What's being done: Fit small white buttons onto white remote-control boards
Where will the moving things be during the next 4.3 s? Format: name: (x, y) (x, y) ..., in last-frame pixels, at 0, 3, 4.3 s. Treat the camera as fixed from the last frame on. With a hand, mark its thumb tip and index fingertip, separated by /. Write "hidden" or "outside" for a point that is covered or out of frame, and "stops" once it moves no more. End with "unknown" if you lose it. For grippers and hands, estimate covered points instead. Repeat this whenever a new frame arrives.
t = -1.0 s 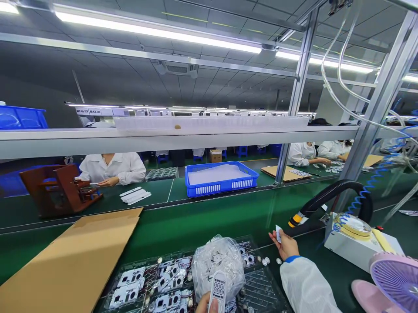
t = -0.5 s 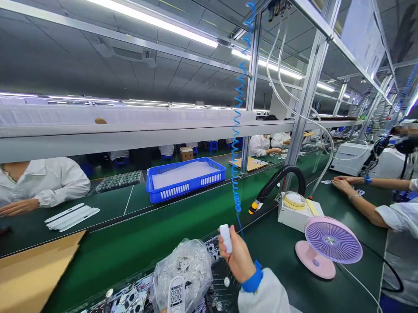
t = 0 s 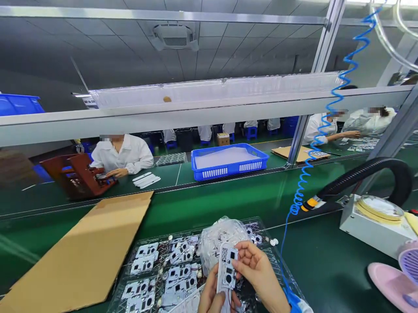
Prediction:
white remote-control shell: (225, 276) (308, 181) (308, 181)
white circuit board: (229, 268) (307, 180) (307, 180)
white remote-control shell: hidden outside (225, 270)
left hand: (227, 289)/(222, 267) outside (231, 282)/(221, 262)

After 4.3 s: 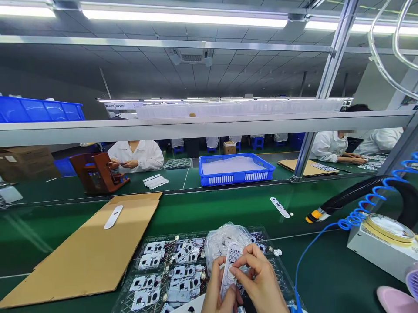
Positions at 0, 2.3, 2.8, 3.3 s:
white remote-control shell: (231, 269) hidden hidden (204, 257)
white circuit board: hidden (298, 219) (288, 224) (222, 241)
right hand: (234, 269)/(235, 271) (293, 215)/(291, 215) (284, 219)/(280, 219) (229, 240)/(229, 232)

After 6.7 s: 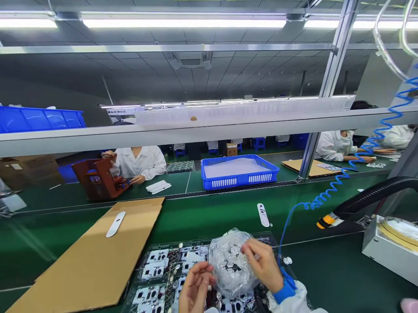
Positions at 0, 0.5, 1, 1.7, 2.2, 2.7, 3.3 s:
white remote-control shell: hidden outside outside (214, 280) (213, 283) (216, 285) (199, 287)
small round white button: hidden hidden (235, 262) (218, 276) (224, 268) (217, 284) (199, 287)
left hand: (207, 275)/(204, 267) outside outside (218, 284)/(215, 278) (217, 285)/(213, 280) (220, 287)/(215, 274) (205, 282)/(200, 276)
right hand: (245, 249)/(244, 257) (235, 271)/(230, 273) (235, 255)/(234, 262) (219, 279)/(218, 276) (224, 273)/(221, 264) (220, 280)/(219, 285) (247, 302)/(238, 303)

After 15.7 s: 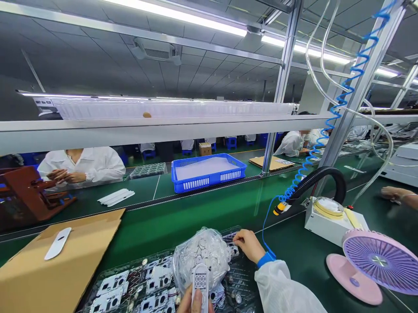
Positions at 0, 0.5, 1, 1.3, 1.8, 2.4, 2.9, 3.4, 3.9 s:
white remote-control shell: hidden hidden (199, 294) (201, 297) (200, 296) (215, 225) (217, 218) (232, 219) (232, 219)
white circuit board: (234, 241) (263, 226) (236, 246) (197, 287) (200, 287) (220, 221) (219, 217) (235, 218) (235, 218)
white remote-control shell: hidden hidden hidden hidden hidden hidden hidden outside (179, 312)
right hand: (236, 241)/(235, 243) (266, 220)/(257, 219) (237, 236)/(235, 232) (206, 279)/(210, 266) (206, 278)/(208, 261) (231, 216)/(229, 220) (227, 211)/(223, 217) (206, 266)/(205, 265) (208, 257)/(207, 256)

